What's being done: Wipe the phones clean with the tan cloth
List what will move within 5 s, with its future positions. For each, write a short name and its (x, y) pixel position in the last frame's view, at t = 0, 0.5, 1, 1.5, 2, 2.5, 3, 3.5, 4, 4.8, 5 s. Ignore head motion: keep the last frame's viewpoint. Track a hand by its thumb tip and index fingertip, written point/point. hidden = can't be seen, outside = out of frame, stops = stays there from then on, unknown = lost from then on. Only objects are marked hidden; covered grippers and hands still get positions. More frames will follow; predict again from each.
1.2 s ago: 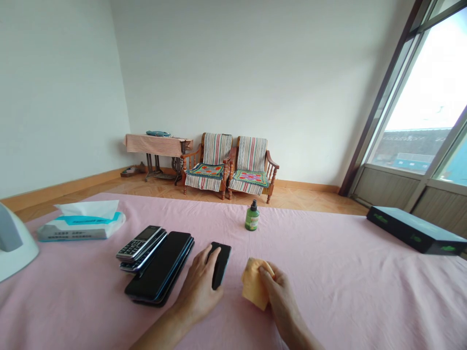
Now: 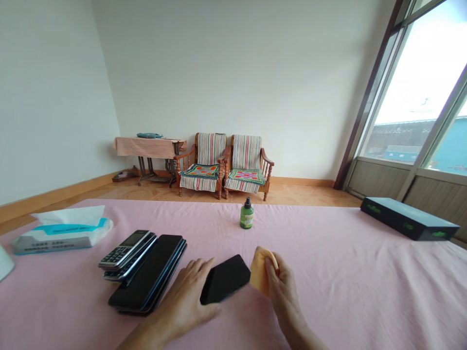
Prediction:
tan cleaning cloth: (260, 270) (248, 269) (256, 259) (227, 280) (229, 275) (232, 267) (219, 298) (247, 268) (235, 277) (248, 270) (250, 270)
black smartphone: (225, 279) (228, 288) (221, 294) (213, 298) (214, 296) (215, 297) (218, 292) (217, 294) (213, 299) (212, 308) (215, 325)
left hand: (212, 306)/(217, 262) (221, 310)/(225, 274) (225, 327)/(225, 272) (223, 326)/(225, 279) (225, 323)/(224, 280) (225, 325)/(225, 280) (222, 321)/(222, 285) (230, 330)/(222, 276) (228, 322)/(224, 280) (225, 344)/(224, 263) outside/(230, 270)
right hand: (265, 254)/(259, 258) (246, 261)/(242, 261) (258, 245)/(255, 252) (237, 291)/(219, 289) (237, 285)/(222, 284) (237, 279)/(222, 278) (230, 309)/(206, 304) (253, 280)/(238, 269) (243, 290)/(225, 284) (252, 277)/(241, 281) (254, 277)/(242, 279)

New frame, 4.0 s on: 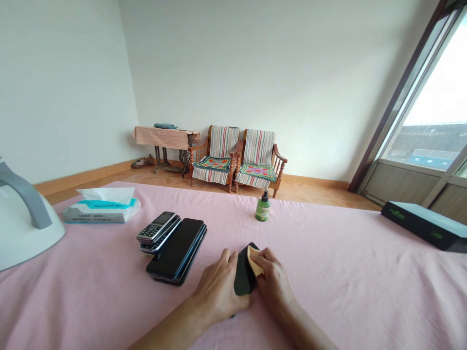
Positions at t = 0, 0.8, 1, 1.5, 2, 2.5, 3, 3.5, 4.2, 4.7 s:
tan cleaning cloth: (255, 261) (267, 257) (268, 256) (256, 292) (256, 278) (257, 278) (261, 272) (258, 281) (261, 282) (256, 300)
black smartphone: (244, 273) (247, 278) (253, 291) (253, 294) (248, 305) stops
left hand: (250, 298)/(244, 262) (248, 315)/(245, 248) (243, 334)/(251, 254) (245, 337)/(252, 259) (250, 269)/(247, 269) (249, 264)/(247, 266) (253, 262)/(243, 263) (253, 263)/(246, 268) (254, 267)/(249, 262) (246, 262)/(241, 262)
right hand: (262, 273)/(245, 266) (270, 263)/(260, 265) (272, 263)/(260, 264) (261, 296)/(254, 310) (254, 261)/(247, 264) (258, 261)/(248, 258) (263, 257)/(262, 263) (252, 267)/(254, 276) (252, 266)/(250, 264) (257, 279)/(257, 285)

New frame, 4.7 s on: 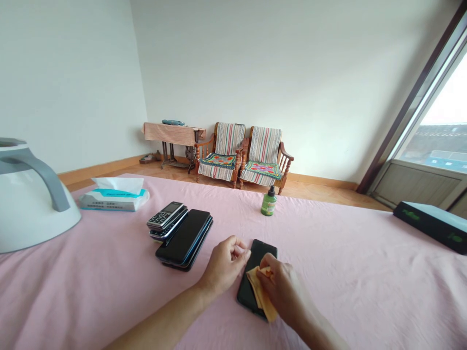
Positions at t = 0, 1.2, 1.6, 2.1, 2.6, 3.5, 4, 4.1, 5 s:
tan cleaning cloth: (261, 290) (257, 253) (250, 273) (267, 254) (260, 254) (258, 280) (288, 250) (284, 252) (263, 278)
left hand: (252, 252)/(247, 253) (240, 262)/(248, 249) (237, 259)/(244, 248) (239, 261)/(248, 252) (239, 260)/(247, 251) (240, 259)/(248, 253) (243, 261)/(251, 256) (250, 264)/(257, 261) (263, 259)/(258, 263)
right hand: (262, 270)/(262, 276) (260, 244)/(260, 245) (254, 259)/(252, 261) (273, 247)/(271, 250) (266, 245)/(264, 247) (262, 265)/(260, 270) (293, 235)/(290, 237) (288, 238)/(285, 238) (260, 256)/(251, 257)

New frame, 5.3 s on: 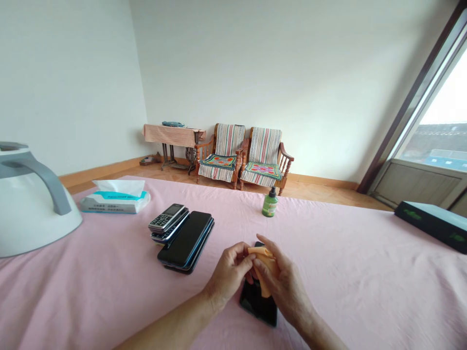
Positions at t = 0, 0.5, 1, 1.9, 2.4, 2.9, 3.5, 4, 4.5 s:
tan cleaning cloth: (262, 267) (269, 267) (263, 279) (281, 262) hidden hidden (282, 265) (270, 280) (262, 265)
black smartphone: (259, 294) (259, 294) (262, 280) (255, 279) stops
left hand: (260, 253)/(259, 262) (264, 266)/(258, 257) (260, 322)/(263, 251) (266, 204)/(263, 200) unknown
right hand: (258, 258)/(257, 239) (271, 264)/(260, 258) (273, 284)/(261, 285) (278, 257)/(273, 260) unknown

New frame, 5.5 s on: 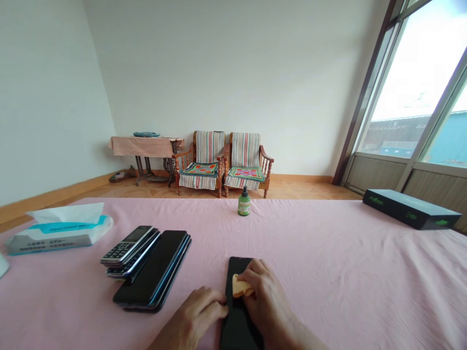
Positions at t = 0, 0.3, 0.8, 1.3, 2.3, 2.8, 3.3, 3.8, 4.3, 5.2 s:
tan cleaning cloth: (241, 287) (239, 300) (241, 281) (239, 295) (231, 324) (239, 342) (251, 338) (253, 337) outside (249, 336)
left hand: outside/(238, 319) outside/(235, 320) outside/(237, 318) outside/(231, 288) outside/(233, 294) outside/(236, 291) outside/(237, 296) outside/(237, 297) outside/(236, 300) outside/(235, 305)
right hand: (252, 292)/(239, 292) (249, 294)/(240, 296) (248, 291)/(235, 290) (246, 307)/(234, 310) (237, 337)/(225, 336) outside/(233, 346) outside (251, 347)/outside outside (264, 341)/(243, 341)

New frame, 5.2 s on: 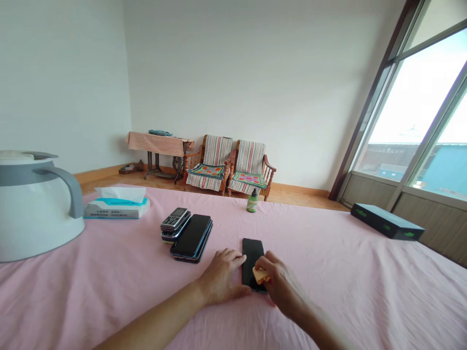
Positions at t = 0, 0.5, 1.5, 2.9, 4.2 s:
tan cleaning cloth: (260, 275) (253, 262) (250, 253) (247, 244) (260, 247)
left hand: (254, 297)/(251, 261) (254, 298)/(250, 259) (241, 275)/(249, 256) (251, 295)/(249, 257) (255, 293)/(249, 256)
right hand: (270, 279)/(257, 277) (262, 260)/(254, 265) (256, 251)/(249, 251) (251, 245)/(242, 245) (263, 243)/(259, 250)

